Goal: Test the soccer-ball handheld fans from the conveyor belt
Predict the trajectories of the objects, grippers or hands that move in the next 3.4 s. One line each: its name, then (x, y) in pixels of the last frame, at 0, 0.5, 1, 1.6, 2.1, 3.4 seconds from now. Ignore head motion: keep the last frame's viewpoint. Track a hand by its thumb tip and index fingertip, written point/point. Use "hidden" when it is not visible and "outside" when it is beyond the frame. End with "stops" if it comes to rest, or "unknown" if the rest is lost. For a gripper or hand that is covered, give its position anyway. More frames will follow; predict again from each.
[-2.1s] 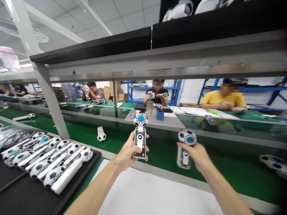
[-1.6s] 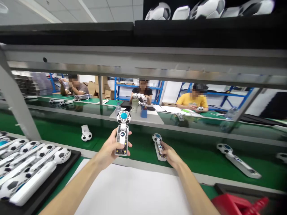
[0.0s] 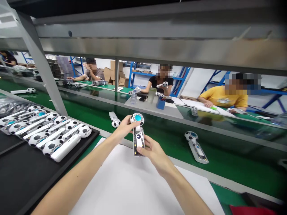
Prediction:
soccer-ball handheld fan: (138, 134) (151, 131) (158, 134) (185, 140) stops
soccer-ball handheld fan: (115, 119) (115, 119) (123, 122) (149, 129) (160, 125) hidden
left hand: (142, 123)/(138, 119) (127, 130)/(128, 123) (126, 127)/(128, 122) (127, 107)/(135, 108) (138, 108)/(142, 112) (136, 105)/(144, 97)
right hand: (135, 146)/(136, 135) (150, 135)/(154, 128) (161, 144)/(162, 134) (143, 150)/(138, 133) (155, 146)/(150, 128) (143, 160)/(140, 139)

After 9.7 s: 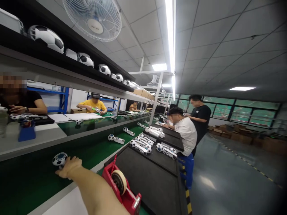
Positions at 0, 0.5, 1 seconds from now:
soccer-ball handheld fan: (64, 164) (73, 159) (73, 159)

